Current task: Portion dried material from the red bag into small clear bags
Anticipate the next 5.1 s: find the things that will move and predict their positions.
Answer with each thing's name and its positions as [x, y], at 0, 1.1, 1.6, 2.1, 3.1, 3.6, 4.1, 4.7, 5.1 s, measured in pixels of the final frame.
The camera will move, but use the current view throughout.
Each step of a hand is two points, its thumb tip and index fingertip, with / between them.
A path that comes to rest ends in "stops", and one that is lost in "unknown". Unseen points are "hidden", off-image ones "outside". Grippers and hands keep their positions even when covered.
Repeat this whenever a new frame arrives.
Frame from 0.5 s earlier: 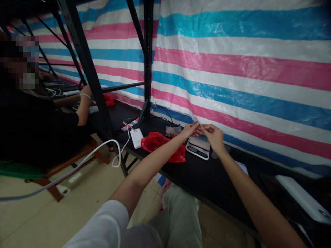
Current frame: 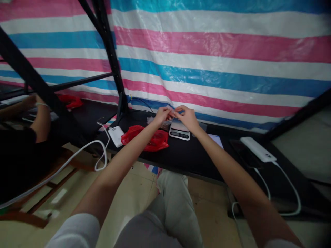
small clear plastic bag: [173, 114] [172, 119] [172, 120] [164, 121] [149, 130] stops
left hand: [172, 108]/[175, 113] [175, 114]/[169, 121] [172, 117]/[172, 122] unknown
right hand: [175, 113]/[175, 112] [172, 118]/[173, 117] [173, 118]/[172, 119] [168, 116]/[166, 117] [154, 124]/[154, 126] [148, 130]/[147, 128] [150, 128]/[150, 126] [152, 127]/[151, 126] [152, 125]/[151, 125]

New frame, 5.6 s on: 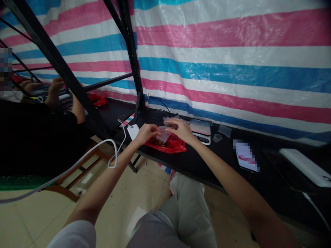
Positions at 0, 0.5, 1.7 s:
small clear plastic bag: [163, 135] [168, 135] [170, 131]
right hand: [166, 128]/[165, 123] [168, 126]/[167, 124] [170, 121]/[170, 122]

